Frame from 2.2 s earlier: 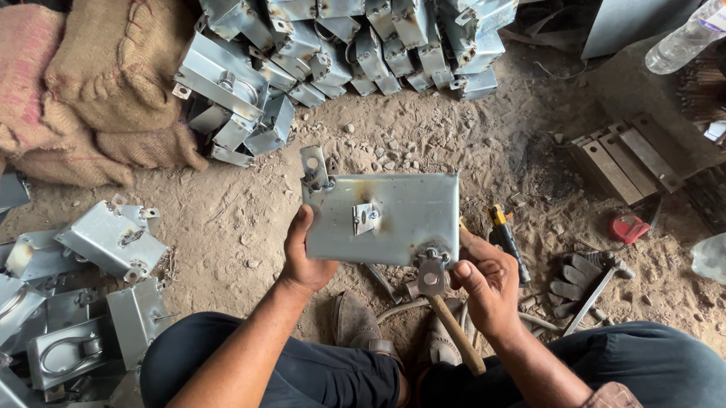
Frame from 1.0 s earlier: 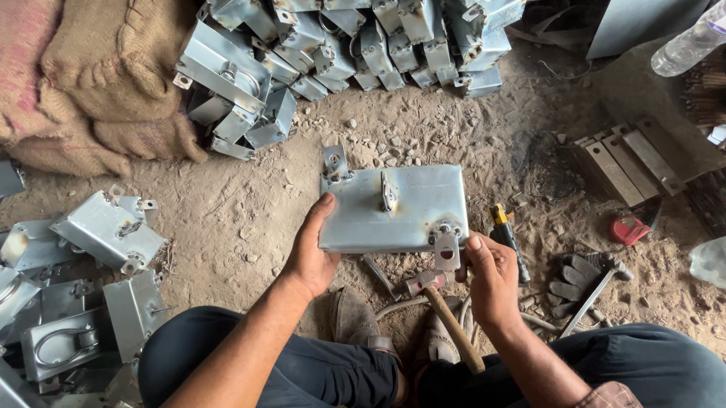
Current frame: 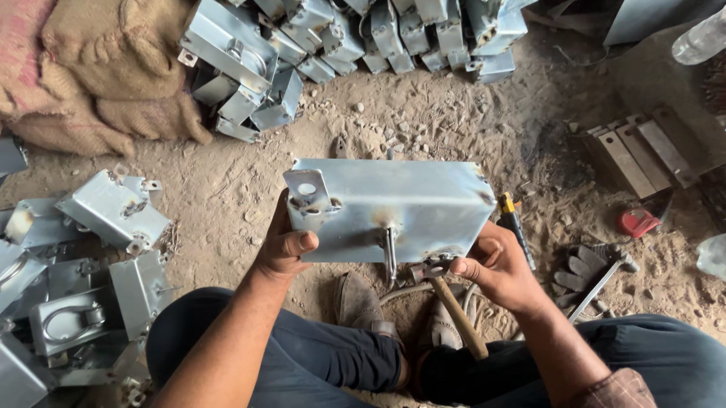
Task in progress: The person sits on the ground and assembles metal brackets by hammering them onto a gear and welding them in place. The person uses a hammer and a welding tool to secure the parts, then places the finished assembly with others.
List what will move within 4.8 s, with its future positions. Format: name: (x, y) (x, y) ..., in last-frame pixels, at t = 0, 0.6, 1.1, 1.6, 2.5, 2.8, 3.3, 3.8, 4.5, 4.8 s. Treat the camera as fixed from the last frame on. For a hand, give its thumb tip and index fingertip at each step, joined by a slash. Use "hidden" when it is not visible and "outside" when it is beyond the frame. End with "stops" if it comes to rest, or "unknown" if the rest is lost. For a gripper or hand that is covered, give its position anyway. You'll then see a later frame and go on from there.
galvanized metal box bracket with tabs: (389, 211) (399, 214) (391, 200) (386, 188) (388, 193) (392, 190) (395, 191) stops
yellow and black welding electrode holder: (514, 228) (514, 228) (514, 228) (508, 215) (456, 229) (435, 225) (427, 228) stops
left hand: (313, 240)/(327, 176) (340, 263)/(355, 208) (361, 214)/(353, 183) (389, 212)/(369, 209) (396, 229)/(382, 208) (394, 226)/(385, 212) (394, 229)/(386, 226) (400, 225)/(389, 228) (397, 226)/(389, 224) (403, 224)/(394, 218)
right hand: (455, 269)/(441, 235) (443, 252)/(438, 207) (439, 236)/(426, 217) (499, 218)/(525, 218) (433, 248)/(452, 237) (418, 248)/(437, 240) (411, 250)/(433, 240) (415, 252)/(431, 239) (410, 247)/(430, 237) (410, 249)/(426, 238)

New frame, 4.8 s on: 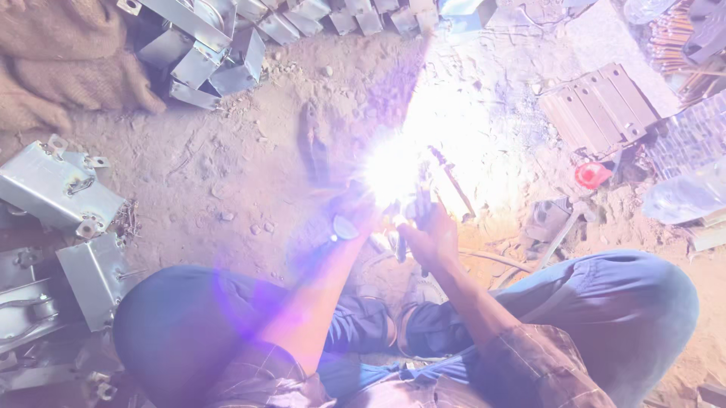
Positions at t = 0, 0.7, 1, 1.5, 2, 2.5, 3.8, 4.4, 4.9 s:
galvanized metal box bracket with tabs: (380, 164) (376, 161) (375, 160) (371, 157) (364, 158) (367, 164) (401, 187) (376, 177) (369, 190)
yellow and black welding electrode holder: (421, 198) (453, 184) (442, 185) (437, 185) (441, 187) (485, 171) (492, 179) stops
left hand: (386, 197)/(376, 191) (384, 199)/(365, 186) (383, 198)/(368, 183) (374, 192)/(364, 185) (366, 184)/(355, 171) (367, 184)/(353, 173) (347, 223)/(360, 165) (362, 207)/(344, 190) (373, 209)/(365, 166)
right hand: (399, 221)/(413, 210) (426, 203)/(441, 197) (417, 206)/(433, 200) (411, 208)/(427, 200) (412, 205)/(432, 201) (482, 186)/(494, 174) (474, 205)/(454, 170) (419, 197)/(422, 196) (429, 257)/(412, 239)

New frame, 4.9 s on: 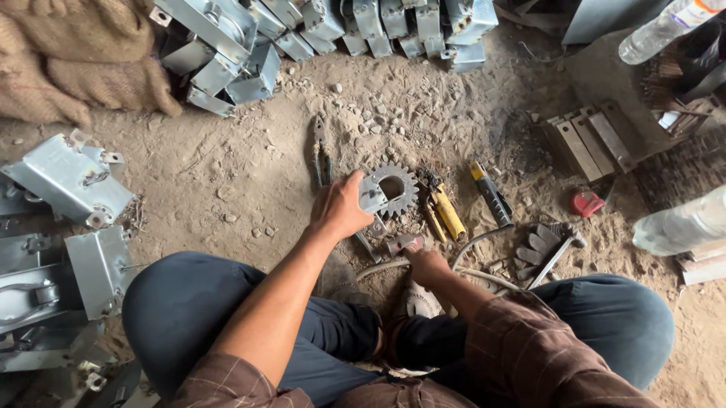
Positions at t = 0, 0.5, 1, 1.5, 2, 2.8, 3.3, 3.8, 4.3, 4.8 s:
galvanized metal box bracket with tabs: (363, 195) (369, 190) (376, 194) (375, 192) (376, 187) (378, 190) stops
hammer with wooden handle: (425, 267) (438, 228) (473, 169) (433, 200) (420, 213) (420, 208) (419, 203) (414, 207) (415, 201) (422, 197)
left hand: (366, 213)/(361, 173) (370, 211)/(372, 168) (375, 214)/(366, 170) (377, 210)/(367, 171) (377, 208)/(367, 168) (376, 210)/(367, 170) (375, 211)/(368, 173) (374, 210)/(371, 170) (366, 204)/(373, 167) (357, 200)/(373, 170)
right hand: (418, 268)/(404, 249) (428, 226)/(431, 229) (479, 175)/(466, 189) (439, 199)/(434, 223) (423, 208)/(422, 228) (424, 198)/(425, 217) (421, 195)/(417, 212) (414, 196)/(416, 212) (413, 191)/(415, 212) (417, 183)/(422, 208)

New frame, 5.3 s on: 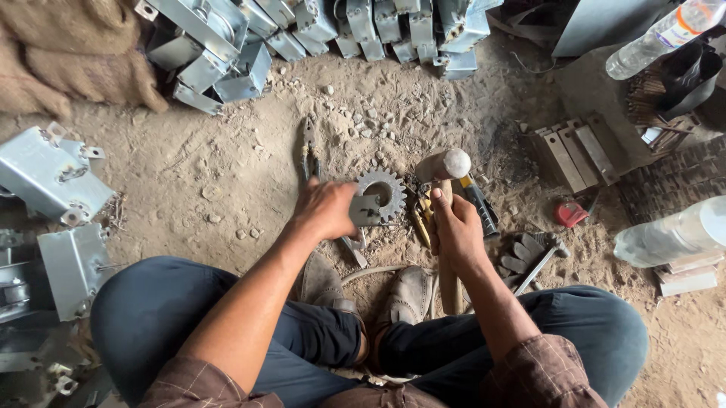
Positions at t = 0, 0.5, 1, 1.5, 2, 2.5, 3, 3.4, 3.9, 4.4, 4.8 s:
galvanized metal box bracket with tabs: (357, 209) (350, 149) (363, 165) (364, 172) (362, 171) (362, 171) (364, 170) (361, 168) (366, 164) (346, 164) (348, 164)
hammer with wooden handle: (446, 212) (451, 215) (434, 220) (417, 235) (409, 236) (406, 238) (408, 242) (406, 236) (415, 231) (403, 230) (403, 228)
left hand: (353, 228)/(351, 196) (357, 155)/(350, 152) (372, 207)/(365, 210) (379, 212)/(375, 212) (379, 214)/(379, 211) (377, 216)/(373, 218) (370, 217)/(370, 227) (375, 216)/(376, 219) (379, 215)/(378, 222) (364, 212)/(358, 216) (366, 207)/(357, 211)
right hand: (436, 190)/(434, 214) (440, 195)/(440, 219) (426, 203)/(425, 226) (404, 217)/(410, 237) (395, 225)/(404, 241) (392, 228)/(404, 238) (392, 230)/(405, 236) (395, 227)/(408, 239) (407, 219)/(407, 239) (392, 216)/(397, 238) (388, 207)/(396, 231)

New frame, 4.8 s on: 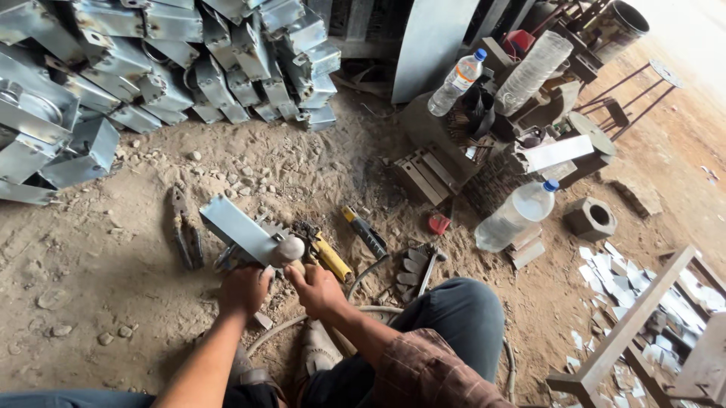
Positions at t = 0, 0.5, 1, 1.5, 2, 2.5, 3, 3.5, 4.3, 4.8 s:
galvanized metal box bracket with tabs: (240, 232) (234, 225) (230, 254) (251, 257) (236, 261) (256, 280) (250, 278) stops
hammer with wooden handle: (306, 281) (312, 271) (333, 270) (332, 269) (330, 270) (323, 272) (323, 290) (323, 287) (318, 282) (319, 277)
left hand: (269, 269)/(262, 276) (251, 243)/(240, 247) (220, 224)/(229, 225) (265, 244)/(258, 232) (226, 227)/(215, 223) (267, 264)/(263, 272) (278, 261)/(269, 261) (278, 260)/(272, 260) (273, 259)/(269, 263) (279, 261)/(269, 265)
right hand: (285, 265)/(301, 285) (293, 257)/(296, 275) (323, 250)/(324, 272) (320, 248)/(325, 270) (319, 248)/(320, 270) (311, 252)/(314, 273) (305, 274)/(318, 289) (306, 276)/(318, 283) (302, 268)/(315, 284) (303, 267)/(313, 273)

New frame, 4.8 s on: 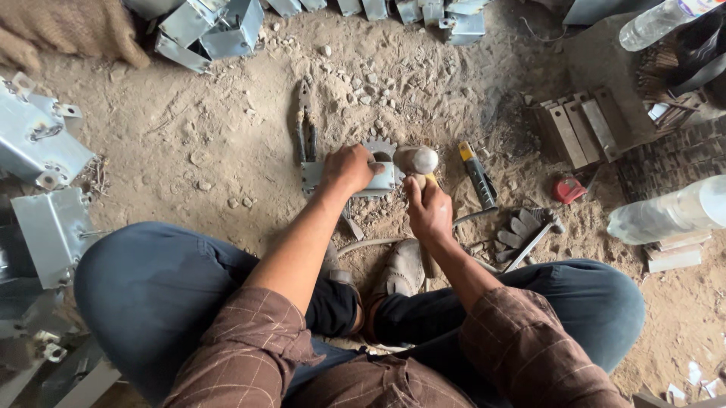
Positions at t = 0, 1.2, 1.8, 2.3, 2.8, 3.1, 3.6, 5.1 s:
galvanized metal box bracket with tabs: (349, 178) (349, 177) (350, 176) (350, 177) (352, 172) (351, 173) (351, 176) (407, 163)
hammer with wooden handle: (420, 197) (422, 189) (420, 186) (421, 189) (424, 189) (424, 197) (424, 197) (436, 227)
left hand: (380, 171)/(368, 172) (383, 171)/(365, 175) (385, 168)/(368, 172) (384, 168)/(366, 171) (382, 168)/(366, 171) (372, 166)/(372, 165) (381, 167)/(371, 165) (338, 101)/(352, 157)
right hand: (408, 182)/(413, 192) (406, 174)/(414, 193) (407, 170)/(411, 191) (408, 169)/(416, 194) (411, 173)/(416, 193) (407, 180)/(415, 201) (410, 183)/(416, 203) (432, 186)/(425, 216)

